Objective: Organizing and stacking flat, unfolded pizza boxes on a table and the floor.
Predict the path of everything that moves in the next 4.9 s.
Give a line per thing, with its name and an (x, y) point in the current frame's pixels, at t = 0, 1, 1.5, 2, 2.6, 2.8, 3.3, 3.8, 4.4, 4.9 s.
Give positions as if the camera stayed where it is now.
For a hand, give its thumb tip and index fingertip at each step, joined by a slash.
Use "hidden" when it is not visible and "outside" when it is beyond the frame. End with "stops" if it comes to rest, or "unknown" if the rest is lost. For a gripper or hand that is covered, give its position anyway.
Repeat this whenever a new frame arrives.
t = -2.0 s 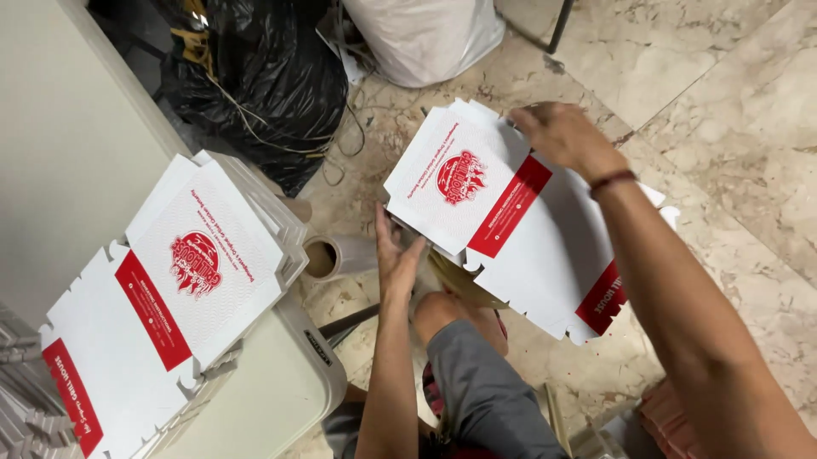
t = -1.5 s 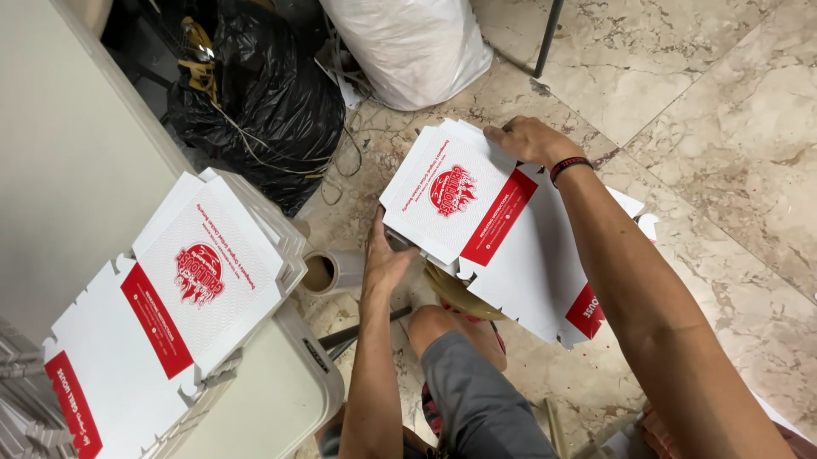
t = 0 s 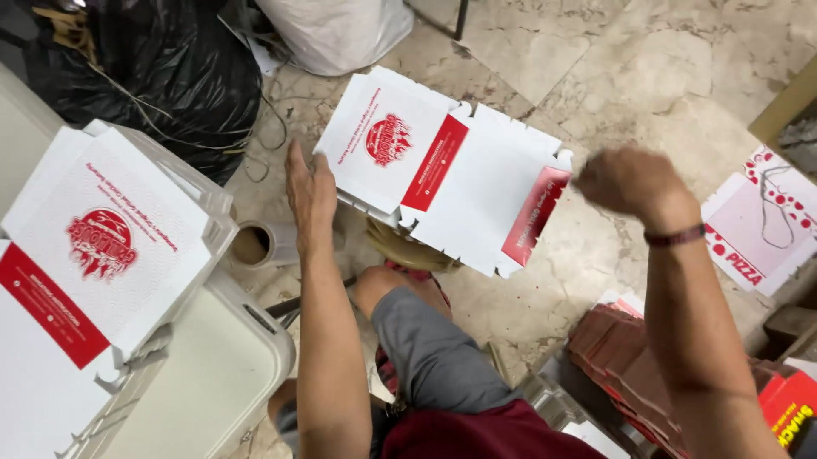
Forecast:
bundle of flat white and red pizza boxes: (54, 303) (54, 303) (54, 303) (54, 303) (54, 303) (67, 287) (71, 282) (69, 286) (60, 289) (64, 291)
left hand: (316, 152)/(293, 135) (394, 244)/(371, 245) (463, 219)/(454, 238) (454, 273)/(447, 263) (2, 458)/outside (71, 431)/(20, 435) (108, 425)/(14, 451) (115, 416)/(22, 445) (106, 422)/(15, 450) (109, 423)/(15, 450)
right hand: (583, 167)/(592, 182) (569, 121)/(562, 137) (492, 132)/(529, 135) (486, 93)/(504, 109) (147, 184)/(201, 155) (144, 171)/(189, 144) (153, 160)/(161, 122) (151, 176)/(169, 124) (144, 190)/(173, 124) (137, 178)/(159, 118)

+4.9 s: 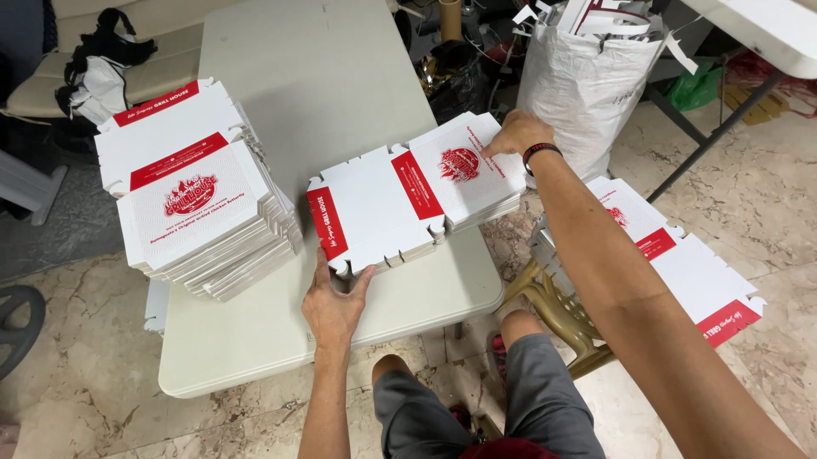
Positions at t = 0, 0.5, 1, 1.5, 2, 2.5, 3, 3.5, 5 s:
bundle of flat white and red pizza boxes: (416, 186) (414, 183) (433, 289) (396, 294) (364, 253) (362, 259) (361, 254) (487, 385) outside
left hand: (373, 269)/(319, 250) (362, 265)/(311, 250) (422, 378)/(407, 353) (356, 375)/(342, 340) (263, 276)/(260, 239) (224, 292)/(184, 255) (277, 290)/(249, 274) (342, 411)/(336, 378) (393, 384)/(419, 405)
right hand: (480, 158)/(506, 139) (481, 135)/(490, 146) (474, 401)/(465, 396) (567, 345)/(552, 362) (459, 228)/(473, 218) (469, 207)/(464, 167) (465, 206)/(453, 186) (572, 259)/(576, 203) (489, 402)/(492, 374)

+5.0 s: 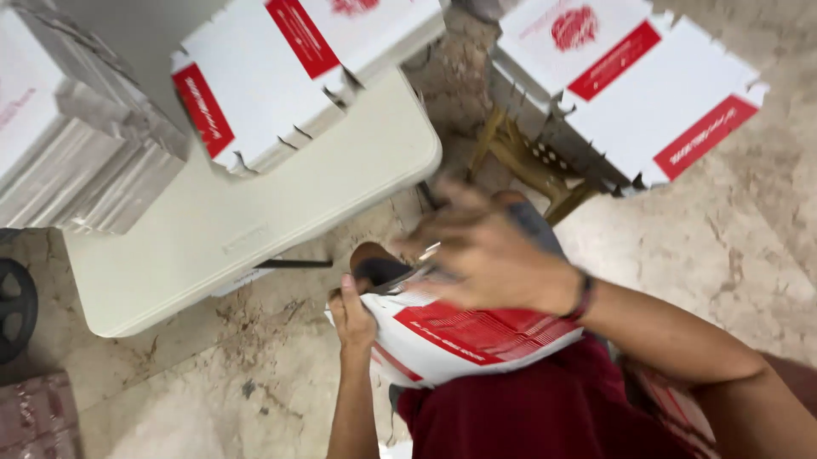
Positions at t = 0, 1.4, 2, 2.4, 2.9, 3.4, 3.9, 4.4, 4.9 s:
bundle of flat white and red pizza boxes: (453, 331) (456, 324) (450, 325) stops
left hand: (342, 283)/(377, 295) (330, 308)/(360, 335) (331, 309)/(362, 333) (330, 309)/(359, 335) (334, 306)/(351, 333) stops
right hand: (406, 289)/(412, 257) (483, 309)/(461, 283) (473, 324)/(447, 282) (468, 307)/(444, 271) (466, 332)/(436, 272) (455, 292)/(435, 271) (454, 328)/(429, 287) (455, 325)/(431, 287) (447, 305)/(432, 288)

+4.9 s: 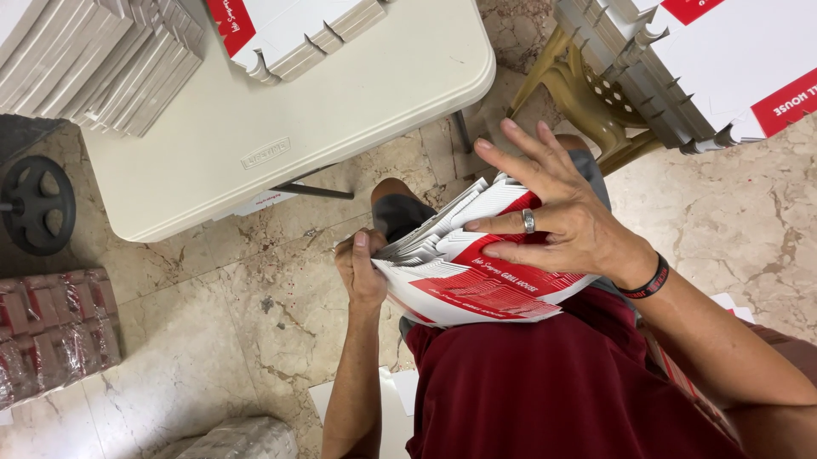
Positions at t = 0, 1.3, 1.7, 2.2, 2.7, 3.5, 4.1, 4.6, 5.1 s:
bundle of flat white and red pizza boxes: (475, 265) (461, 267) (454, 267) (459, 265) (457, 297) (463, 256) (468, 245) (450, 274) (483, 219)
left hand: (361, 235)/(373, 264) (365, 234)/(375, 264) (367, 233)/(377, 263) (369, 232)/(378, 261) (437, 291)/(435, 235) outside (289, 20)/(313, 35) (349, 285)/(329, 241) (385, 246)/(369, 227)
right hand: (482, 247)/(468, 227) (465, 247)/(453, 225) (463, 300)/(443, 246) (464, 268)/(453, 244) (486, 235)/(494, 220) (496, 210)/(510, 182) (499, 200)/(521, 181) (525, 280)/(564, 245) (615, 209)/(637, 188)

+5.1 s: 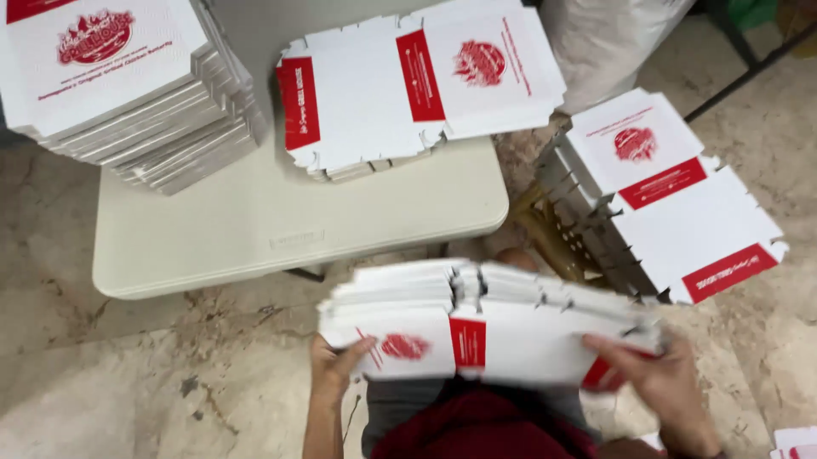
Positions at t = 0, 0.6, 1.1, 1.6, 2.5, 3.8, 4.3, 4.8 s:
bundle of flat white and red pizza boxes: (479, 331) (368, 157) (359, 171) outside (663, 188) (681, 184) stops
left hand: (371, 341)/(357, 318) (250, 198)/(182, 152) (192, 211)/(179, 176) outside (576, 98)/(583, 100) (575, 263)/(579, 236) (330, 172)/(314, 147) (346, 168)/(291, 129)
right hand: (588, 341)/(604, 327) (517, 138)/(575, 66) (552, 156)/(556, 122) outside outside/(814, 247) (732, 296)/(695, 329) (521, 234)/(525, 226) (518, 60)/(552, 55)

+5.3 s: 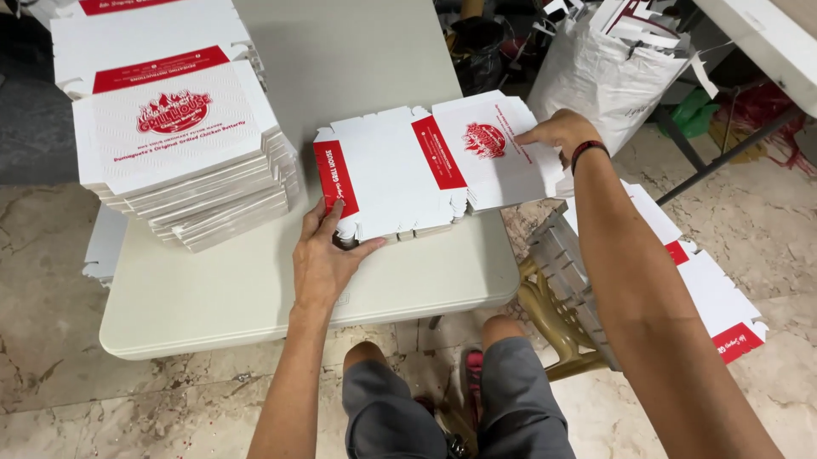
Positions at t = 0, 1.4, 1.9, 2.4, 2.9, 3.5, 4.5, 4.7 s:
bundle of flat white and red pizza boxes: (438, 154) (452, 226) (429, 215) (432, 212) (430, 214) (576, 446) outside outside
left hand: (384, 244)/(338, 201) (316, 230)/(295, 209) (304, 236)/(262, 197) (308, 229)/(281, 211) (315, 235)/(293, 248) (401, 442)/(398, 398) (345, 376)/(346, 369) (350, 394)/(326, 383)
right hand: (513, 143)/(549, 131) (567, 231)/(570, 209) (553, 202)/(625, 123) (563, 183)/(577, 126) (544, 186)/(557, 154) (667, 333)/(659, 245) (597, 409)/(611, 419) (591, 408)/(603, 422)

